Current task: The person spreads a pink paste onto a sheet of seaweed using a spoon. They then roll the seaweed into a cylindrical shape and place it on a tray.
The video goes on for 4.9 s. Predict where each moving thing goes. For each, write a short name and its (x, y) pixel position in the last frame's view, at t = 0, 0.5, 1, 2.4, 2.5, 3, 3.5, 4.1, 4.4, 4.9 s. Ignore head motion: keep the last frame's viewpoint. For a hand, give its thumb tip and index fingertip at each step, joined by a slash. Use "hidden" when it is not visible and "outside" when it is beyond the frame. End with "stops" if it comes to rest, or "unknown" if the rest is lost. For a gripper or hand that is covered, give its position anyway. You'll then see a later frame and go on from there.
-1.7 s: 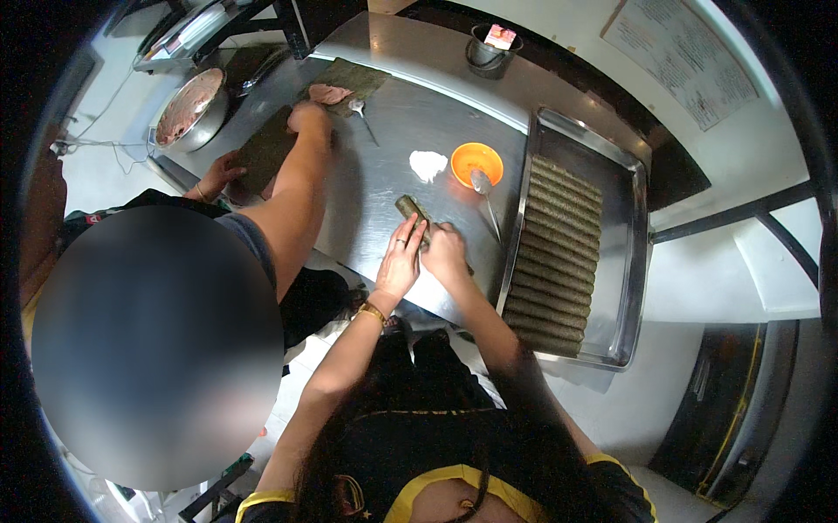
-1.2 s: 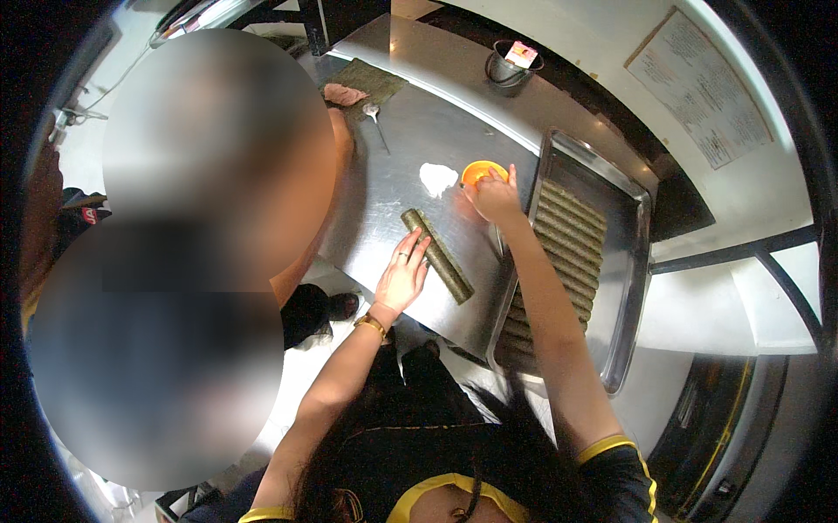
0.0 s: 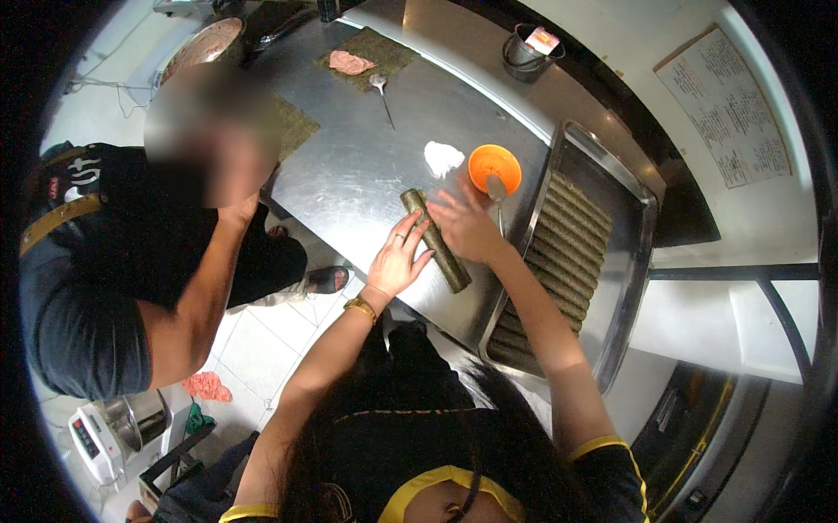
green seaweed roll: (436, 241) (436, 239) (435, 240) (436, 239) (436, 239) (436, 239) (436, 240) (433, 238) (435, 239) (419, 245)
right hand: (445, 227)/(434, 213) (475, 173)/(483, 164) (476, 282)/(461, 263) (493, 298)/(479, 272) (485, 292)/(468, 268) (446, 220)/(427, 195) (482, 164)/(495, 171) (464, 269)/(452, 247) (441, 262)/(451, 246) (432, 262)/(429, 249)

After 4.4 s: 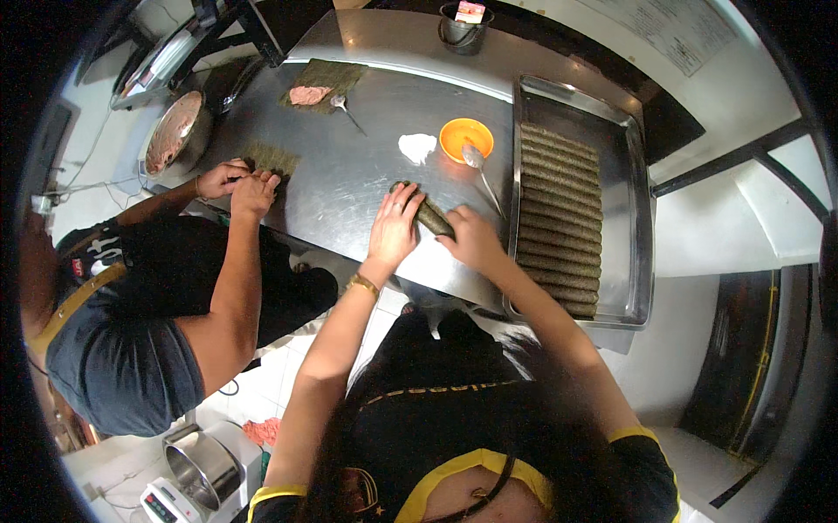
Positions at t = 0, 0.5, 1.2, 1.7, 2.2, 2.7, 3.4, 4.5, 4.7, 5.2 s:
green seaweed roll: (433, 220) (422, 231) (422, 232) (422, 227) (420, 236) (414, 237) (416, 241) (421, 242) (426, 239) (432, 238)
large metal spoon: (482, 178) (482, 178) (482, 178) (482, 178) (482, 178) (486, 173) (527, 253) (490, 233) (403, 179) (351, 211)
left hand: (411, 221)/(422, 195) (394, 231)/(398, 226) (393, 235)/(403, 221) (395, 221)/(401, 217) (391, 231)/(400, 223) (423, 251)/(433, 234) (444, 261)/(450, 242) (459, 265)/(462, 246) (446, 261)/(445, 235) (434, 252)/(430, 232)
right hand: (445, 239)/(450, 222) (439, 243)/(432, 231) (423, 244)/(422, 234) (428, 235)/(428, 225) (456, 245)/(457, 240) (473, 196)/(477, 179) (511, 252)/(511, 247) (504, 229)/(504, 224) (431, 174)/(432, 173) (364, 195)/(369, 194)

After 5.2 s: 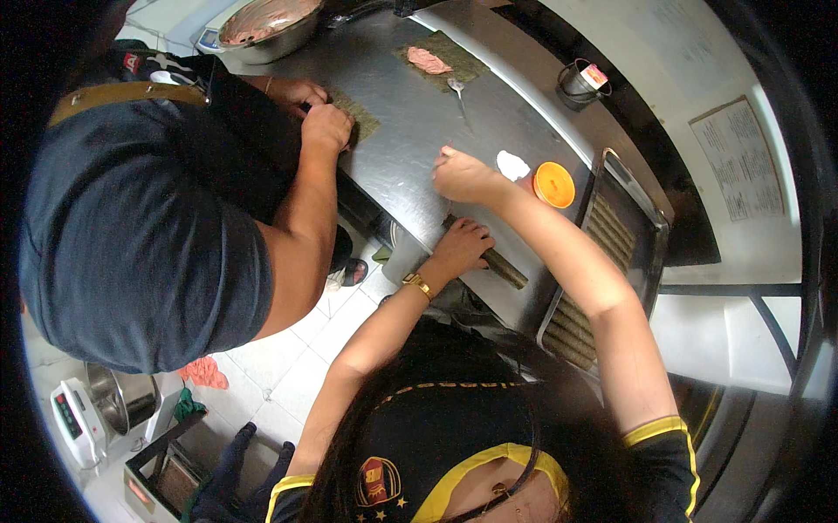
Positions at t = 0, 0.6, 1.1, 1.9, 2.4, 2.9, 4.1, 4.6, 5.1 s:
green seaweed roll: (487, 252) (482, 253) (475, 248) (467, 272) (468, 276) (471, 274) (600, 198) stops
large metal spoon: (445, 196) (523, 189) (545, 211) (549, 219) stops
left hand: (483, 265)/(487, 245) (471, 258)/(482, 236) (439, 232)/(456, 220) (420, 266)/(402, 261) (436, 285)/(436, 275) (451, 284)/(451, 268) (406, 416)/(384, 403) (405, 409)/(385, 393) (398, 414)/(378, 397)
right hand: (450, 185)/(453, 186) (536, 204)/(526, 193) (539, 225)/(548, 211) (468, 281)/(461, 269) (469, 285)/(460, 266) (485, 287)/(474, 268) (606, 205)/(600, 188) stops

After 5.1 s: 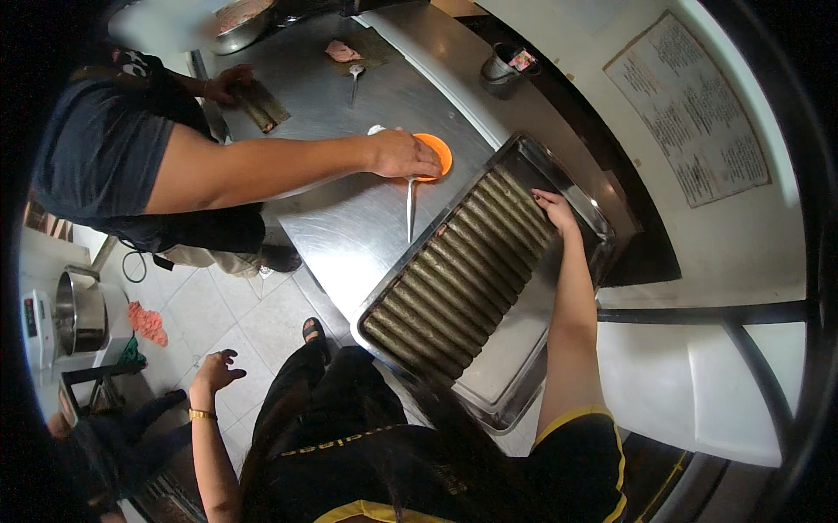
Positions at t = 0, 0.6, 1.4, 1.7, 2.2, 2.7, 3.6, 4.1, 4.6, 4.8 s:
left hand: (243, 376)/(234, 356) (268, 346)/(262, 329) (350, 161)/(355, 157) (357, 185)/(363, 179) (352, 224)/(356, 218) (345, 179)/(351, 177) (364, 103)/(354, 104) (348, 106)/(345, 105) (363, 152)/(356, 151) (356, 188)/(350, 185)
right hand: (538, 200)/(530, 190) (498, 182)/(500, 163) (343, 227)/(342, 210) (343, 231)/(343, 213) (336, 275)/(333, 260) (339, 284)/(334, 274) (345, 268)/(341, 258) (346, 269)/(340, 257) (355, 250)/(347, 240) (400, 192)/(397, 176)

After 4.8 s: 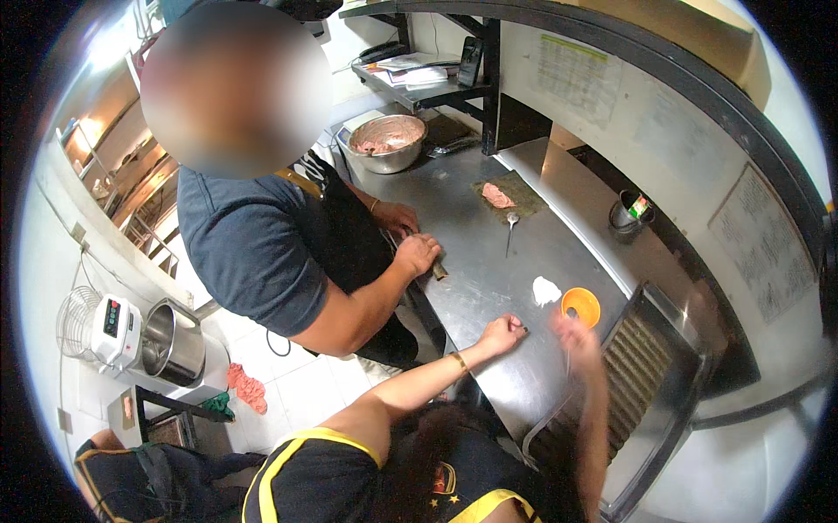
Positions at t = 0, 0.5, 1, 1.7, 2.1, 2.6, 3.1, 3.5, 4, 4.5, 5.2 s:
large metal spoon: (570, 332) (570, 332) (567, 331) (570, 323) (539, 253) (516, 239) (550, 252) (554, 260) (550, 262) (550, 269) (545, 311)
small metal spoon: (509, 231) (509, 231) (509, 231) (509, 231) (509, 231) (506, 229) (531, 241) stops
left hand: (519, 329)/(510, 325) (510, 348)/(505, 341) (521, 343)/(520, 342) (499, 255)/(499, 258) (475, 226)/(476, 231) (480, 208)/(481, 211) (480, 204)/(482, 207) (482, 202)/(482, 207) (488, 205)/(490, 206) (498, 215)/(490, 218) (488, 186)/(496, 191)
right hand: (562, 337)/(561, 324) (674, 200)/(701, 199) (550, 343)/(556, 330) (560, 341)/(562, 338) (528, 266)/(531, 266) (509, 249)/(513, 252) (533, 256)/(534, 258) (538, 264)/(540, 268) (535, 264)/(535, 265) (533, 277)/(536, 275) (528, 319)/(529, 312)

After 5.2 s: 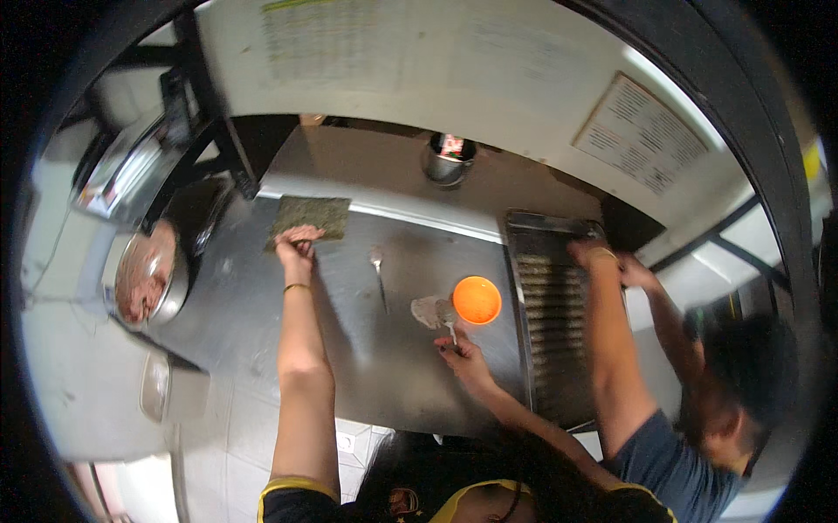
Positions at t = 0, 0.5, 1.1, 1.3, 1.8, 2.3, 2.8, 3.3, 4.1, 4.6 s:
large metal spoon: (452, 331) (452, 342) (439, 358) (431, 369) (440, 376) (445, 389) (474, 405) (391, 416) (345, 407) (327, 438)
seaweed sheet with pink paste: (309, 222) (310, 219) (316, 230) (309, 240) (315, 295) (323, 364) (370, 426) (411, 414) (387, 388) (369, 410)
left hand: (282, 231)/(293, 230) (281, 224)/(291, 222) (261, 239)/(279, 226) (256, 253)/(275, 237) (248, 302)/(271, 290) (251, 374)/(275, 355) (287, 426)/(309, 404) (338, 412)/(365, 387) (343, 400)/(354, 387) (316, 425)/(321, 415)
right hand: (442, 350)/(436, 341) (442, 364)/(439, 357) (429, 377)/(426, 370) (430, 387)/(427, 380) (438, 394)/(435, 388) (445, 409)/(440, 404) (472, 422)/(470, 414) (409, 430)/(401, 412) (373, 415)/(367, 393) (416, 328)/(408, 304)

